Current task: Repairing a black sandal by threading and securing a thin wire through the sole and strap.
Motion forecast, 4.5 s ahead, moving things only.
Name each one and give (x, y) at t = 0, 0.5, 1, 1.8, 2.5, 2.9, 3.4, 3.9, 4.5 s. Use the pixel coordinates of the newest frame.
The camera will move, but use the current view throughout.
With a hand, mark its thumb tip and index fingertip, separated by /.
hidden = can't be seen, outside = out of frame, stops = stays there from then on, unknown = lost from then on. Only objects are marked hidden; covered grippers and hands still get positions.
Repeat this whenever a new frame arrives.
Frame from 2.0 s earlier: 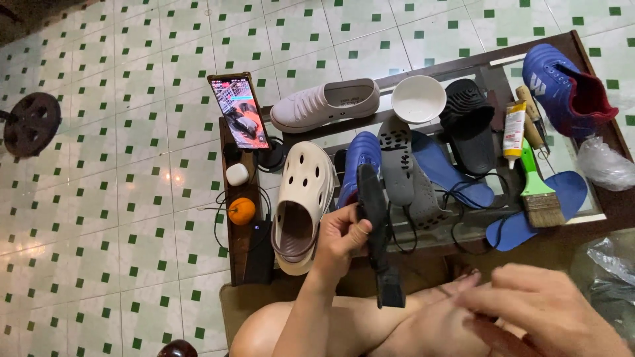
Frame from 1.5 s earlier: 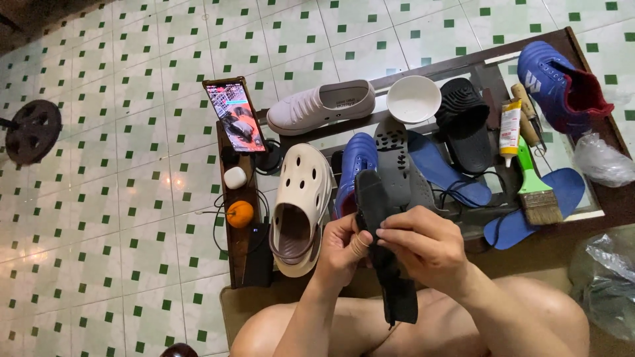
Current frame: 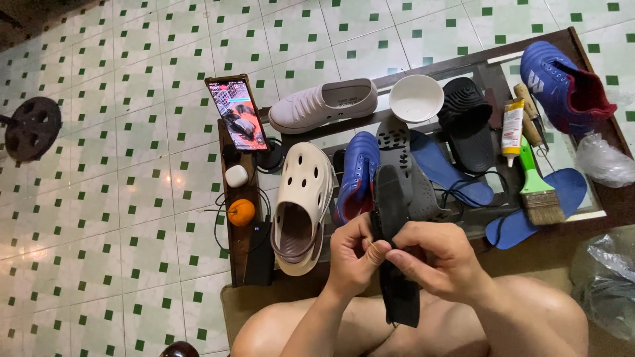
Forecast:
black sandal: (395, 246) (382, 230) (376, 233) (394, 247) (398, 250) (392, 252) (375, 239) (380, 245) (370, 241)
thin brass-coloured wire: hidden hidden hidden (386, 237) (394, 242) (385, 236) (368, 225) (374, 230) (361, 225)
left hand: (390, 244)/(369, 253) (360, 222)/(357, 228) (348, 216)/(351, 225) (379, 223)/(365, 241) (389, 232)/(369, 250) (389, 229)/(369, 249) (360, 220)/(346, 233) (367, 219)/(353, 238) (350, 214)/(340, 229)
right hand: (393, 257)/(396, 255) (444, 269)/(436, 268) (387, 230)/(379, 219) (388, 241)/(383, 231) (401, 234)/(404, 231) (408, 235)/(383, 230) (403, 303)/(423, 288) (392, 248)/(386, 224) (393, 295)/(403, 285)

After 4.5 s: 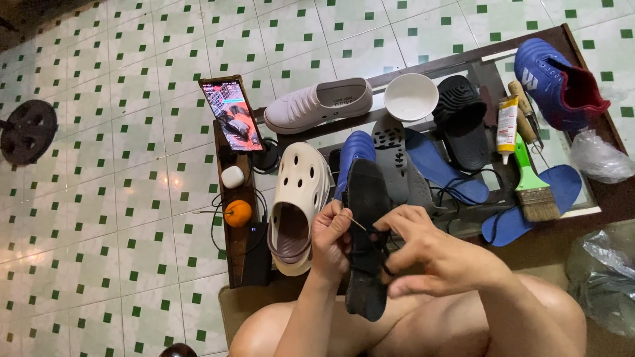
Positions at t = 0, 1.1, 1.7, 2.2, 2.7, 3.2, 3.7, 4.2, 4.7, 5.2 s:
black sandal: (367, 240) (376, 245) (370, 242) (357, 241) (368, 243) (363, 240) (357, 236) (349, 232) (356, 240) (361, 242)
thin brass-coloured wire: (358, 224) (369, 222) (365, 221) (354, 224) (362, 224) (358, 219) (350, 216) (341, 223) (342, 223) (356, 222)
left hand: (347, 214)/(337, 228) (355, 215)/(346, 235) (354, 208)/(343, 228) (340, 208)/(333, 224) (351, 211)/(339, 232) (342, 204)/(334, 224) (334, 201)/(327, 221) (325, 210)/(325, 216) (327, 211)/(332, 210) (338, 207)/(333, 222)
right hand: (390, 294)/(400, 283) (387, 225)/(385, 207) (388, 244)/(403, 242) (429, 294)/(439, 293) (381, 241)/(376, 217) (390, 222)/(388, 225) (392, 221)/(393, 223) (451, 306)/(441, 317) (384, 226)/(374, 222) (388, 233)/(381, 229)

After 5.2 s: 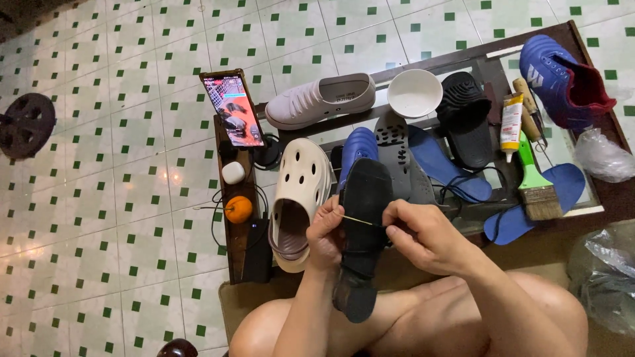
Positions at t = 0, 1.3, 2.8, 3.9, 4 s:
black sandal: (362, 240) (348, 225) (380, 241) (372, 240) (367, 234)
thin brass-coloured wire: (357, 220) (332, 205) (380, 231) (360, 225) (354, 220)
left hand: (340, 205)/(334, 220) (318, 201)/(326, 193) (388, 224)/(395, 219) (366, 214)/(365, 214) (363, 211)/(361, 211)
right hand: (390, 232)/(383, 227) (436, 302)/(427, 288) (399, 234)/(395, 237) (442, 325)/(440, 315) (452, 309)/(449, 301)

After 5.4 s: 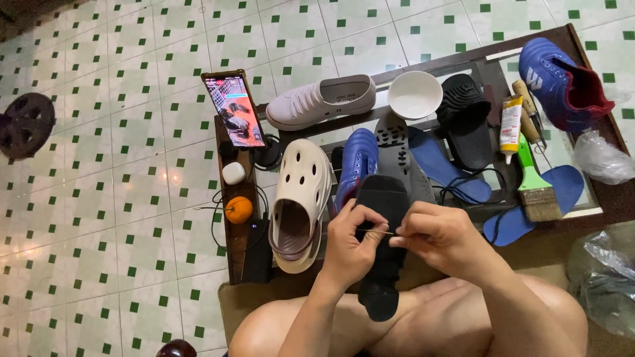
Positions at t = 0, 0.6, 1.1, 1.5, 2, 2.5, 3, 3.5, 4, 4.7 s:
black sandal: (383, 247) (362, 234) (361, 231) (377, 238) (384, 243) (388, 238) (366, 226) (373, 232) (384, 232) (384, 228)
thin brass-coloured wire: (380, 232) (357, 221) (344, 218) (368, 222) (376, 232) (382, 226) (359, 213) (360, 219) (378, 224) (383, 220)
left hand: (387, 222)/(384, 227) (357, 214)/(355, 213) (352, 208)/(349, 210) (376, 212)/(375, 218) (387, 219)/(386, 225) (387, 218)/(388, 225) (359, 207)/(356, 207) (365, 206)/(364, 210) (381, 211)/(382, 217) (379, 211)/(381, 215)
right hand: (395, 238)/(406, 242) (413, 264)/(406, 242) (396, 234)/(390, 223) (381, 215)/(376, 205) (395, 237)/(400, 237) (398, 229)/(393, 235) (477, 263)/(468, 261) (387, 222)/(380, 206) (395, 222)/(393, 220) (401, 206)/(398, 206)

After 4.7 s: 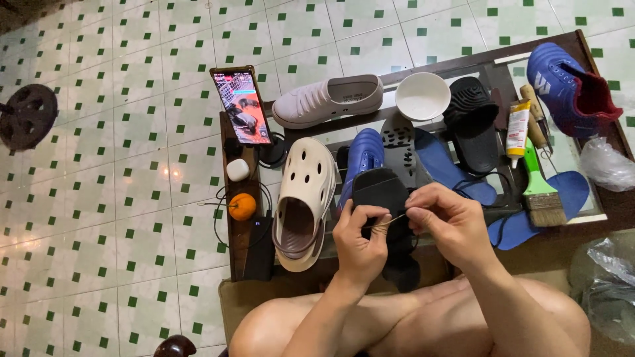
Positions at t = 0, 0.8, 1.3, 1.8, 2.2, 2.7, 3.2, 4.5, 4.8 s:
black sandal: (392, 229) (373, 223) (388, 229) (389, 235) (389, 235) (390, 238) (388, 239) (366, 232) (390, 237)
thin brass-coloured wire: (391, 221) (362, 207) (384, 218) (384, 225) (391, 227) (393, 233) (390, 236) (359, 211) (378, 215)
left hand: (387, 212)/(389, 216) (360, 203)/(359, 203) (384, 210)/(385, 213) (394, 223)/(369, 238) (402, 234)/(373, 242) (406, 235)/(374, 244) (395, 234)/(375, 244) (359, 197)/(341, 230) (387, 216)/(368, 221)
right hand: (409, 208)/(406, 208) (479, 277)/(448, 284) (401, 207)/(399, 205) (399, 222)/(395, 222) (408, 228)/(408, 228) (414, 238)/(417, 234) (413, 245)/(414, 237) (491, 270)/(433, 241) (388, 222)/(387, 178)

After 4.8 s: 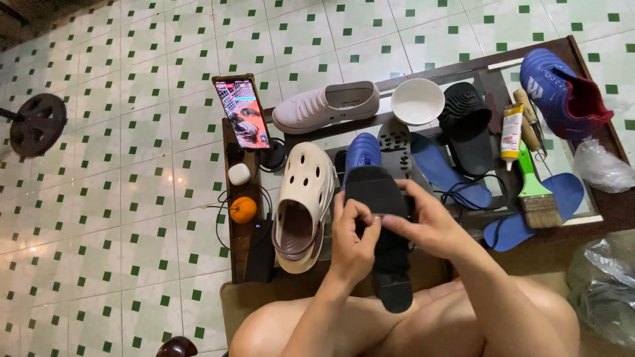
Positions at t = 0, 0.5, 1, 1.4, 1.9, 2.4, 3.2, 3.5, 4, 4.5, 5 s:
black sandal: (385, 238) (414, 206) (421, 205) (421, 206) (420, 206) (423, 206) (406, 234) (407, 232) (409, 211) (411, 208) (410, 219)
thin brass-coloured wire: (373, 216) (400, 191) (407, 190) (408, 191) (407, 192) (409, 192) (390, 217) (400, 215) (396, 198) (397, 195) (404, 203)
left hand: (381, 217)/(363, 222) (257, 123)/(206, 102) (238, 128)/(212, 104) (224, 123)/(210, 107) (238, 136)/(222, 115) (213, 115)/(219, 115) (408, 239)/(402, 209) (399, 213)/(402, 214) (289, 156)/(242, 140) (305, 156)/(272, 126) (403, 206)/(408, 192)
right hand: (382, 223)/(382, 181) (417, 191)/(421, 168) (428, 187)/(430, 166) (429, 188)/(431, 168) (426, 189)/(431, 169) (429, 191)/(433, 170) (411, 216)/(410, 196) (412, 215)/(410, 193) (413, 196)/(412, 178) (419, 194)/(418, 175) (416, 202)/(415, 182)

